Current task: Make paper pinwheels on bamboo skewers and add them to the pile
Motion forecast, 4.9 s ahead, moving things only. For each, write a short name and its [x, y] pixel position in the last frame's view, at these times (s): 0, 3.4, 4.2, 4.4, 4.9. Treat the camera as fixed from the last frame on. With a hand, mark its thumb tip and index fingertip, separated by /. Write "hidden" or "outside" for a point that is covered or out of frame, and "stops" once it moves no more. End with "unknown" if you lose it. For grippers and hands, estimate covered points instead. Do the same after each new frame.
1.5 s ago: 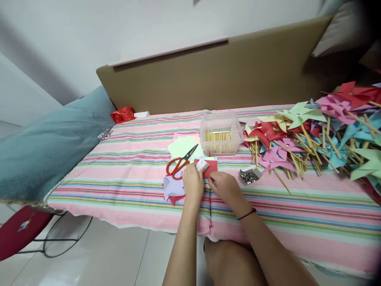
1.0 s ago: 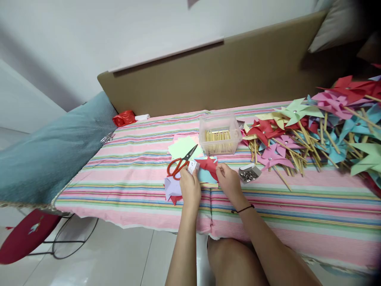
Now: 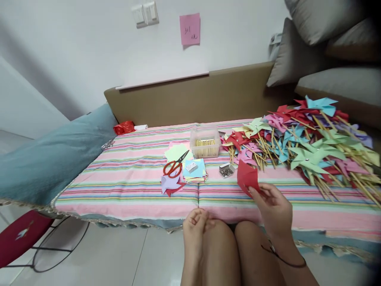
red paper square (pinwheel): [247, 177] [235, 256] [239, 253] [243, 262] [242, 270]
left hand: [207, 207]/[207, 215] [228, 247]/[227, 239] [220, 246]/[220, 230] [232, 257]/[230, 241] [240, 267]/[220, 245]
right hand: [250, 188]/[253, 186] [328, 284]/[320, 252] [264, 253]/[270, 228] [261, 256]/[269, 224] [266, 260]/[268, 251]

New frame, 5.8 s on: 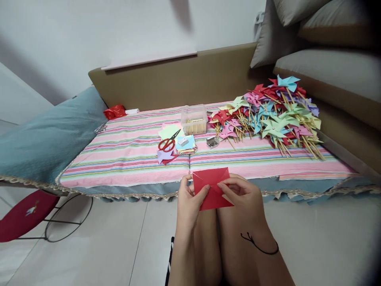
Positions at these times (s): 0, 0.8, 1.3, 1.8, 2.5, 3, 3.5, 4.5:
red paper square (pinwheel): [213, 188] [210, 185] [214, 206] [216, 208] [214, 207] [214, 205] [215, 205] [214, 192]
left hand: [210, 183]/[200, 178] [212, 183]/[201, 179] [204, 184]/[207, 182] [214, 197]/[207, 181] [212, 195]/[205, 186] [214, 193]/[209, 193] [214, 193]/[207, 190] [213, 185]/[198, 177]
right hand: [221, 184]/[221, 187] [219, 182]/[229, 166] [216, 197]/[220, 173] [218, 198]/[220, 174] [216, 197]/[219, 173] [215, 196]/[220, 173] unknown

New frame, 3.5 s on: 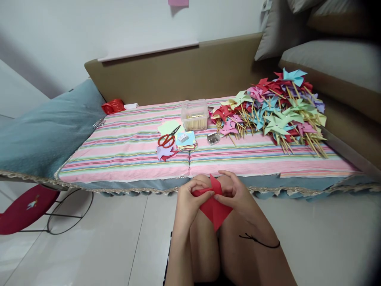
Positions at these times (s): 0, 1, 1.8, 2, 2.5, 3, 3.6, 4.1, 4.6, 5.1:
red paper square (pinwheel): [215, 203] [214, 190] [220, 185] [222, 184] [221, 186] [220, 185] [222, 185] [220, 188] stops
left hand: [214, 191]/[207, 188] [214, 182]/[198, 174] [205, 181]/[194, 172] [206, 186]/[207, 178] [211, 184]/[211, 186] [211, 181]/[202, 172] [216, 185]/[209, 177] [216, 188]/[201, 178] [217, 187]/[203, 181] [218, 185]/[198, 178]

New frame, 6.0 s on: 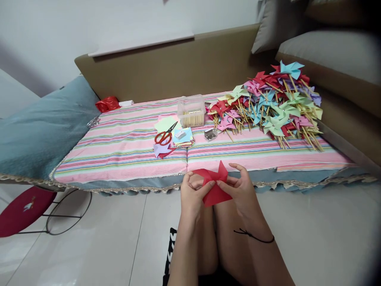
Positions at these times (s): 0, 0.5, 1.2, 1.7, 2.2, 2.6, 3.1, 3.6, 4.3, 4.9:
red paper square (pinwheel): [215, 184] [213, 184] [214, 188] [214, 189] [209, 184] [209, 182] [212, 185] [196, 177] [204, 175] [206, 175]
left hand: [215, 181]/[197, 174] [212, 180]/[198, 176] [214, 185]/[196, 175] [214, 185]/[195, 174] [205, 181]/[189, 175] [205, 179]/[186, 176] [210, 183]/[192, 171] [193, 175]/[179, 175] [203, 176]/[184, 175] [204, 176]/[185, 176]
right hand: [218, 180]/[229, 166] [217, 180]/[228, 162] [217, 181]/[228, 164] [216, 181]/[228, 163] [226, 174]/[229, 159] [212, 180]/[223, 161] [213, 183]/[225, 164] [219, 184]/[210, 176] [213, 177]/[212, 178] [212, 179]/[212, 180]

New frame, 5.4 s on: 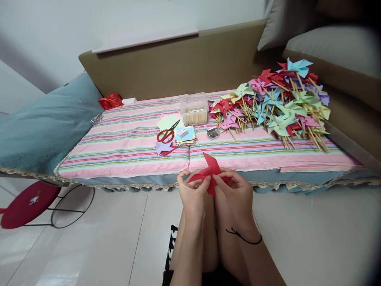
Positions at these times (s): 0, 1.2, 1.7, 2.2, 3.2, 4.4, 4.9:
red paper square (pinwheel): [211, 173] [213, 175] [209, 184] [206, 174] [187, 129] [199, 126] [199, 124]
left hand: [210, 176]/[190, 174] [210, 175]/[191, 171] [206, 182]/[190, 169] [203, 171]/[189, 161] [186, 126]/[174, 127] [198, 125]/[187, 125] [200, 124]/[187, 123]
right hand: [216, 176]/[217, 177] [217, 173]/[232, 162] unknown

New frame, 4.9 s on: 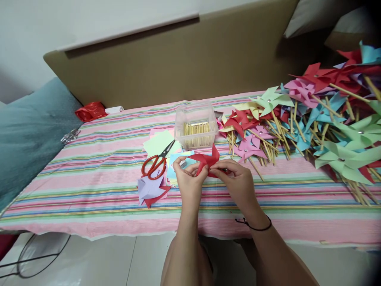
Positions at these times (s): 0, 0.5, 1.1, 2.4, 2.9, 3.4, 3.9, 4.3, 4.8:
red paper square (pinwheel): [208, 163] [210, 162] [210, 162] [211, 163] [217, 165] [210, 168] [208, 171] [193, 166] [192, 169]
left hand: [209, 165]/[187, 160] [210, 165]/[188, 158] [210, 165]/[189, 159] [213, 167]/[193, 155] [221, 171]/[198, 154] [210, 168]/[192, 158] [208, 170]/[193, 158] [191, 163]/[181, 157] [185, 165]/[177, 153]
right hand: [212, 168]/[211, 169] [215, 167]/[213, 168] [216, 167]/[214, 168] [214, 166]/[217, 164] [219, 166]/[234, 149] [219, 168]/[229, 148] [213, 171]/[221, 151] [198, 119]/[200, 118] [192, 135]/[196, 136]

